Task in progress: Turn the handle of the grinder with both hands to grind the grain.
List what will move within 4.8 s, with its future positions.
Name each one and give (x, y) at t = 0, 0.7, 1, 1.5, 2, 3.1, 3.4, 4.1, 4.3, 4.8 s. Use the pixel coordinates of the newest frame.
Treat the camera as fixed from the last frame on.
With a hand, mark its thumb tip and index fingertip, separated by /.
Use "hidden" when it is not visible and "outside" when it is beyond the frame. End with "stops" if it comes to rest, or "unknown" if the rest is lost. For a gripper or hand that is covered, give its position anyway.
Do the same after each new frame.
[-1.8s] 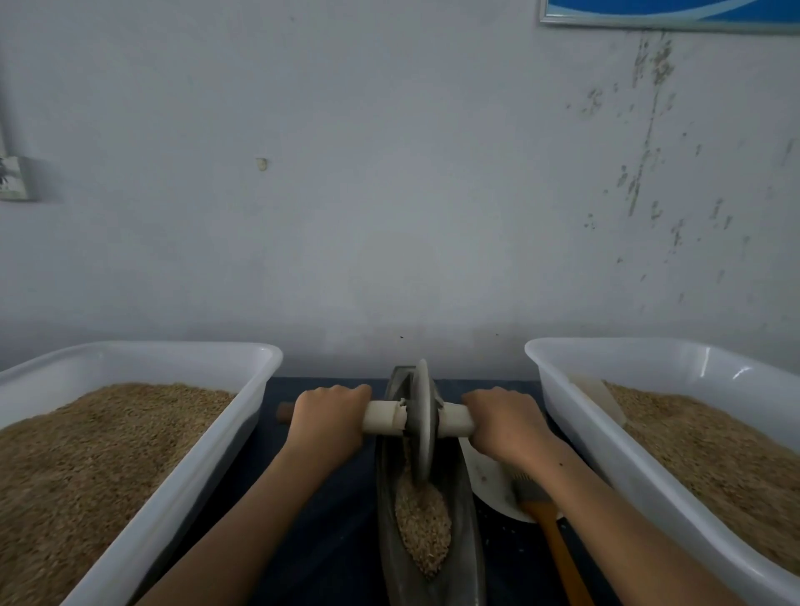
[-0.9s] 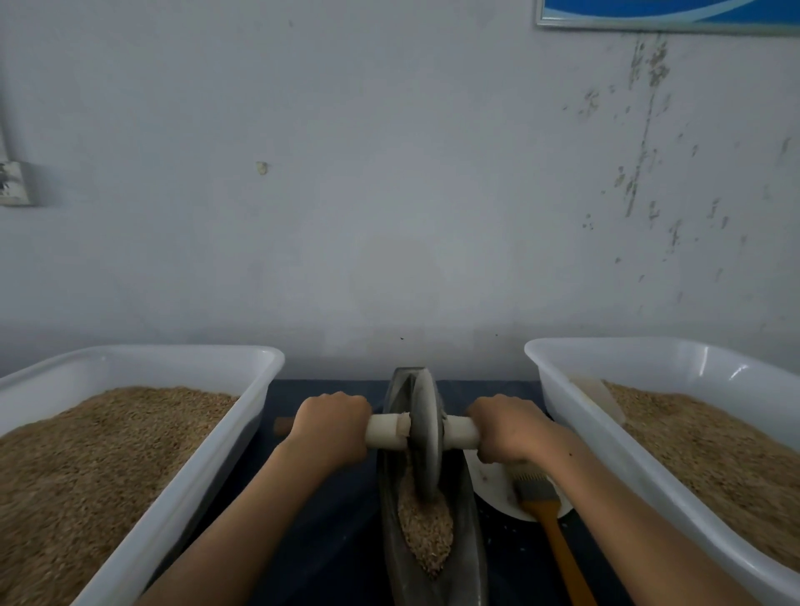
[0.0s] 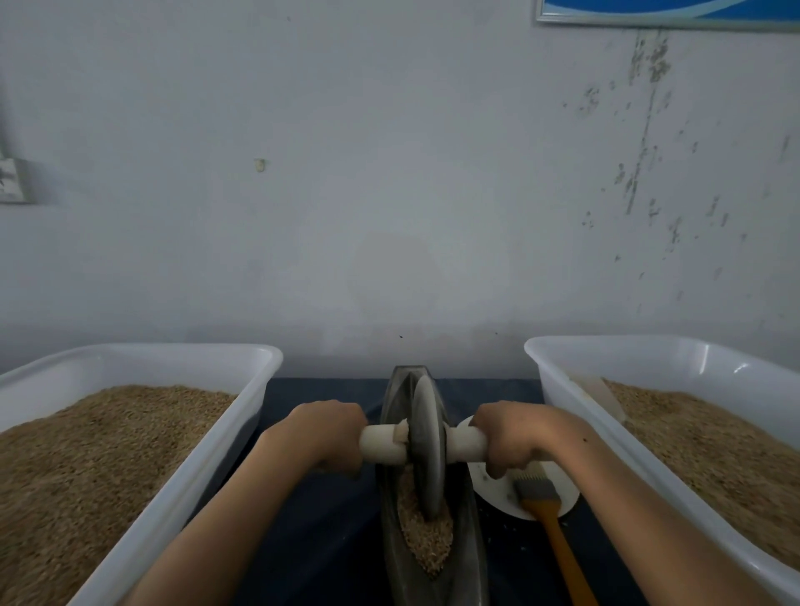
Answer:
metal grinding wheel with white-wrapped handle: (428, 444) (427, 446) (423, 427) (424, 445) (424, 425) (425, 438) (424, 421) (421, 420) (425, 440) (420, 418)
left hand: (355, 467)/(359, 433) (359, 467)/(359, 433) (364, 431)/(362, 409) (352, 472)/(360, 444) (366, 423)/(365, 402) (364, 452)/(366, 422) (372, 418)/(371, 399) (370, 420)/(369, 401) (360, 460)/(362, 430) (369, 414)/(367, 396)
right hand: (488, 471)/(481, 453) (487, 470)/(480, 452) (477, 442)/(470, 427) (491, 473)/(486, 454) (480, 440)/(469, 424) (481, 463)/(473, 441) (476, 429)/(464, 418) (473, 424)/(462, 414) (486, 462)/(476, 440) (478, 425)/(465, 412)

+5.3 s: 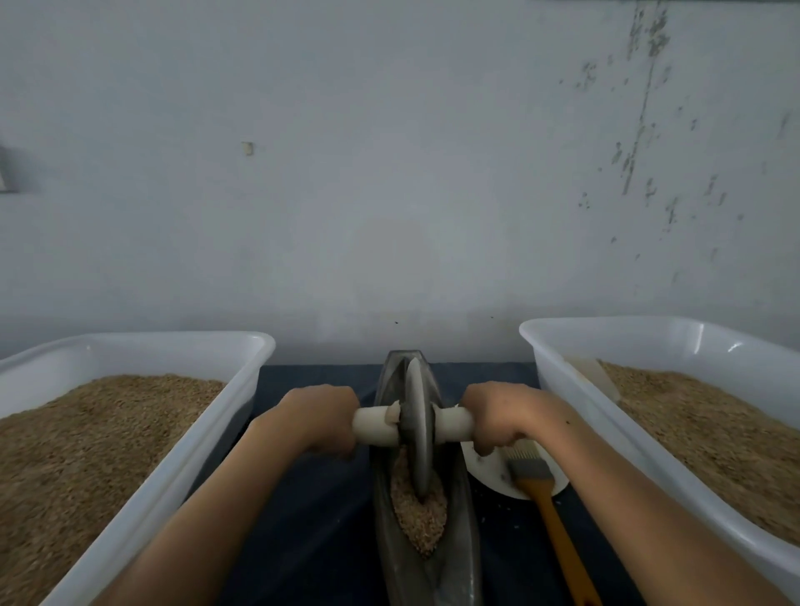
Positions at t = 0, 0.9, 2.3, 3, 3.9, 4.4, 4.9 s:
metal grinding wheel with white-wrapped handle: (418, 425) (417, 406) (418, 411) (419, 419) (416, 403) (419, 422) (419, 422)
left hand: (349, 449)/(349, 420) (356, 406)/(354, 389) (355, 418)/(353, 397) (352, 431)/(352, 405) (354, 403)/(357, 388) (350, 442)/(350, 414) (351, 440)/(352, 412)
right hand: (476, 448)/(472, 429) (472, 415)/(465, 404) (471, 426)/(466, 408) (475, 437)/(470, 420) (471, 412)/(458, 399) (477, 443)/(470, 424) (481, 445)/(471, 426)

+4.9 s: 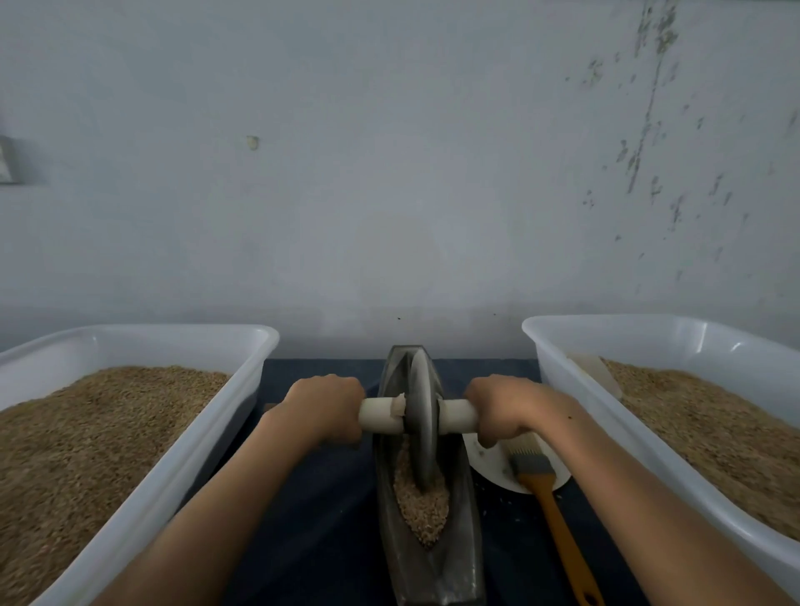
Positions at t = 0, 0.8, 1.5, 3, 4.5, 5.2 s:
left hand: (354, 433)/(355, 406) (353, 452)/(353, 426) (355, 446)/(355, 415) stops

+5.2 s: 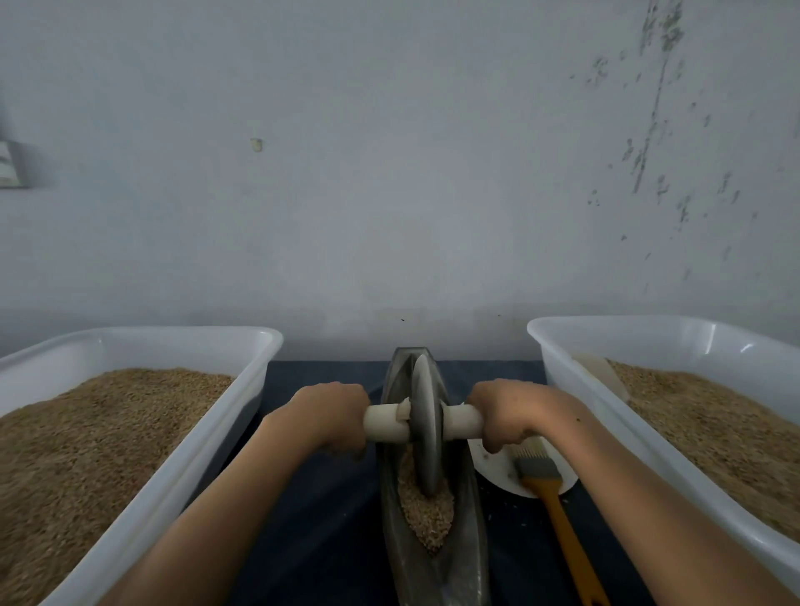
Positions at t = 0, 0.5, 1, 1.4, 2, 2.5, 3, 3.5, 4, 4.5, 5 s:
metal grinding wheel with white-wrapped handle: (425, 422) (425, 415) (422, 400) (428, 421) (428, 424) (424, 409) (424, 401) (427, 423) (425, 413) (422, 398) (427, 420)
left hand: (358, 448)/(361, 413) (363, 428)/(364, 401) (364, 403)/(364, 386) (360, 442)/(358, 410) (357, 452)/(356, 425) (364, 415)/(363, 394) (365, 400)/(364, 384) (359, 447)/(358, 414) (361, 425)/(363, 398) (367, 399)/(366, 382) (361, 435)/(360, 405)
right hand: (486, 446)/(477, 427) (485, 434)/(473, 415) (474, 406)/(462, 395) (487, 443)/(474, 424) (486, 451)/(472, 425) (482, 426)/(473, 411) (474, 407)/(463, 396) (491, 451)/(483, 435) (484, 431)/(473, 414) (474, 404)/(462, 397) (488, 445)/(477, 426)

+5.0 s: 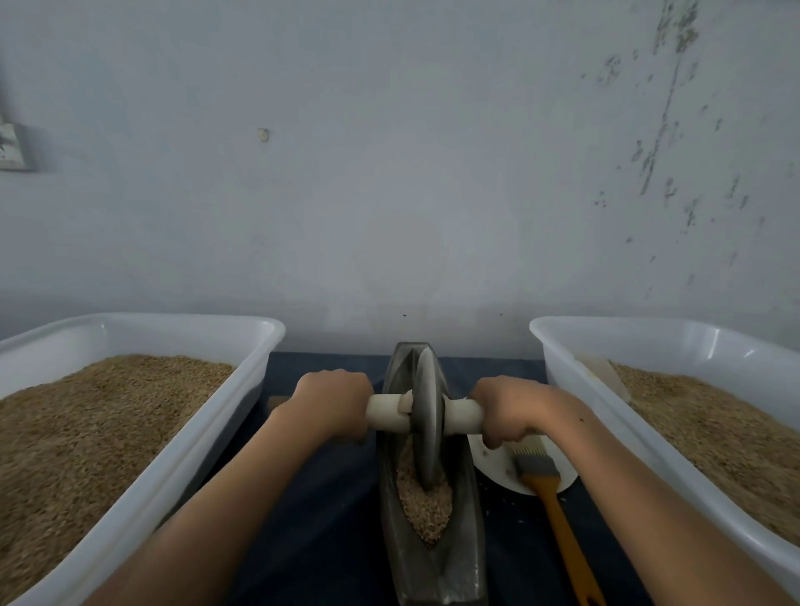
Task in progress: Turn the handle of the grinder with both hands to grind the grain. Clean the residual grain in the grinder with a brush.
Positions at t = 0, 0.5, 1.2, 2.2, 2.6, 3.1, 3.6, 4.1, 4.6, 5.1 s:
metal grinding wheel with white-wrapped handle: (428, 415) (426, 414) (426, 416) (425, 410) (423, 404) (422, 410) (424, 409) (422, 406) (393, 340) (405, 358)
orange-handled brush: (549, 497) (549, 497) (549, 497) (549, 497) (549, 497) (549, 497) (549, 497) (554, 472) (506, 413) (461, 421)
left hand: (361, 428)/(361, 398) (357, 432)/(361, 399) (355, 436)/(362, 402) (360, 417)/(362, 391) (364, 406)/(367, 384) (361, 439)/(364, 391) (374, 409)/(369, 385) (381, 405)/(368, 393) (360, 376)/(348, 365) (368, 388)/(361, 383)
right hand: (487, 442)/(477, 422) (490, 440)/(479, 421) (490, 444)/(478, 422) (482, 427)/(472, 411) (482, 424)/(471, 404) (474, 424)/(454, 388) (518, 449)/(530, 396) (538, 456)/(523, 408) (494, 414)/(483, 403) (436, 394)/(459, 421)

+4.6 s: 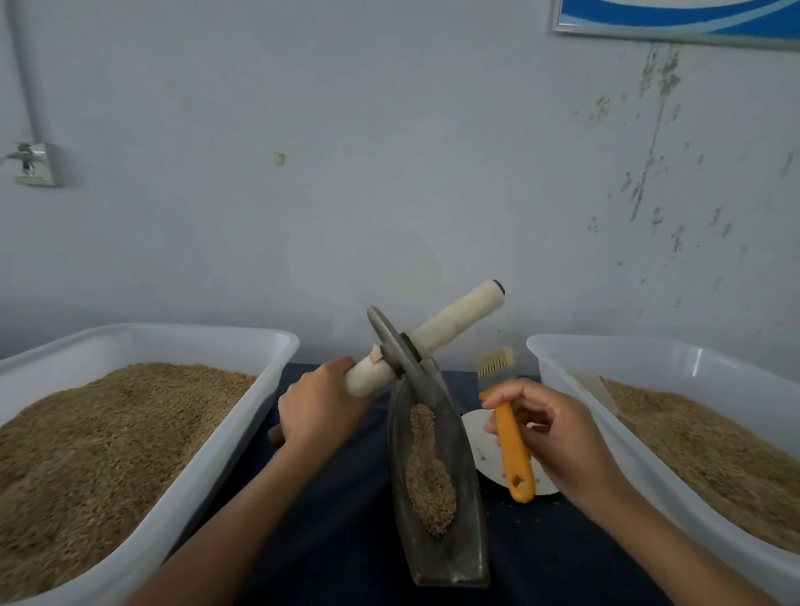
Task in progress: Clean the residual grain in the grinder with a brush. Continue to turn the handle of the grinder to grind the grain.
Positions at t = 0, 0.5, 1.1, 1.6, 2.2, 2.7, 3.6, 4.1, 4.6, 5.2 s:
metal grinding wheel with white-wrapped handle: (402, 354) (413, 370) (397, 365) (396, 368) (395, 369) (392, 372) (384, 373) (387, 378) (391, 383) (415, 377)
orange-handled brush: (505, 422) (464, 429) (456, 412) (454, 427) (457, 420) (443, 366) (443, 387) (502, 370) (519, 453) (524, 478)
left hand: (371, 386)/(361, 376) (379, 397)/(373, 392) (366, 393)/(359, 384) (366, 393)/(355, 388) (364, 396)/(352, 387) (364, 398)/(353, 390) (358, 401)/(344, 388) (360, 406)/(347, 393) (367, 409)/(353, 405) (372, 390)/(364, 383)
right hand: (495, 421)/(485, 411) (444, 402)/(463, 428) (442, 399)/(459, 431) (437, 409)/(455, 435) (443, 400)/(462, 430) (437, 356)/(443, 381) (431, 383)/(443, 406) (498, 356)/(493, 388) (513, 454)/(489, 433) (491, 386)/(449, 341)

